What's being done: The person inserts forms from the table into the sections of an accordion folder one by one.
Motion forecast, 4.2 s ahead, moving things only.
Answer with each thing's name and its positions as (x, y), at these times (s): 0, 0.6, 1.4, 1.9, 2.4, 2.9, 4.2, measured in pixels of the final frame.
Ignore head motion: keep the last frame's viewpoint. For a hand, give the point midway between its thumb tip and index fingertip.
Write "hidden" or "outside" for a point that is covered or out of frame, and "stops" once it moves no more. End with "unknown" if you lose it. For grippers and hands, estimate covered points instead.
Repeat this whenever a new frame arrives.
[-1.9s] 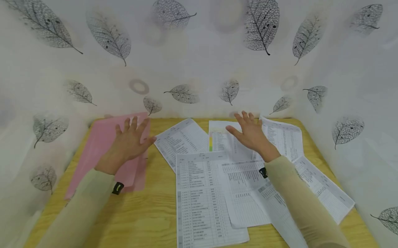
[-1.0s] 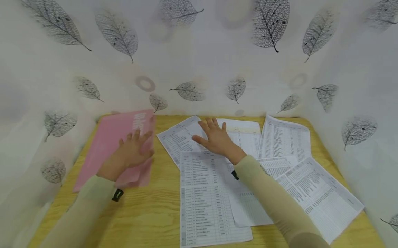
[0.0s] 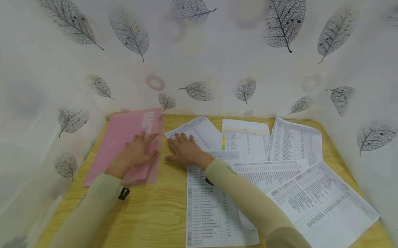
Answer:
left hand: (157, 141) (155, 142) (154, 140) (149, 140) (139, 135) (134, 130) (122, 125)

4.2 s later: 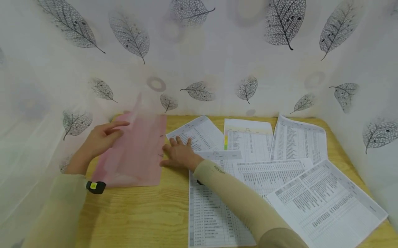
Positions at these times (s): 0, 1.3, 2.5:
right hand: (160, 155) (160, 155) (226, 128)

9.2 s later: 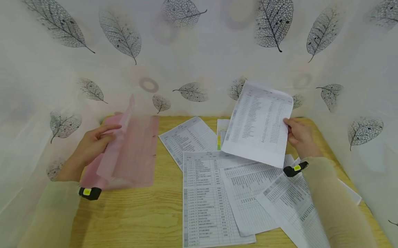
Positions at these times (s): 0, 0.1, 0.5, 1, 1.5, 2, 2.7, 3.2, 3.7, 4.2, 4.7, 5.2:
white printed form: hidden (256, 126) (246, 131) (231, 134) (215, 138) (202, 139) (188, 137) (177, 138) (166, 139) (159, 141) (151, 141) (148, 140)

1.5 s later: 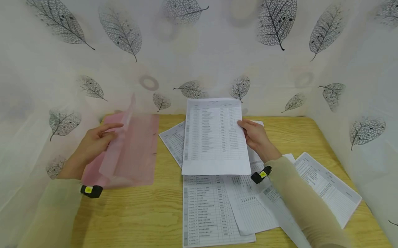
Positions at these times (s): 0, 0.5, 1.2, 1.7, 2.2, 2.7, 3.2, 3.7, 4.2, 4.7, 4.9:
white printed form: (215, 136) (202, 138) (189, 136) (177, 136) (166, 138) (159, 139) (151, 140) (148, 138) (145, 140) stops
right hand: (238, 120) (226, 121) (214, 118) (202, 117) (192, 118) (183, 119) (173, 118) (170, 118) (158, 126) (162, 129) (160, 129)

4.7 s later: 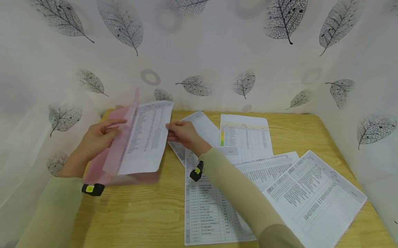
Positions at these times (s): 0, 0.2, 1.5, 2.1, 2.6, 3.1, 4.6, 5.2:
white printed form: (146, 137) (145, 138) (141, 139) stops
right hand: (164, 125) (162, 126) (156, 129) (150, 130) (149, 130) (144, 129) (145, 133) (152, 130)

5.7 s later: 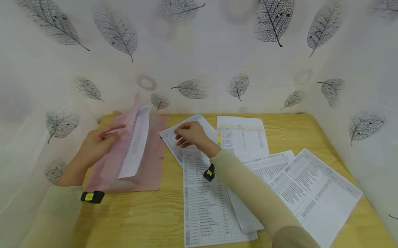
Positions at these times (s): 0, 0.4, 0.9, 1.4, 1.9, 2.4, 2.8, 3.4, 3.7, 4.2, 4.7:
white printed form: (310, 194) (310, 194) (310, 194) (310, 194) (310, 194) (310, 194) (310, 194) (306, 197) (307, 198) (297, 201) (291, 198)
right hand: (175, 132) (209, 132) (250, 136) (288, 149) (324, 170) (348, 183) (354, 191) (360, 194) (358, 192) (350, 187) (343, 176)

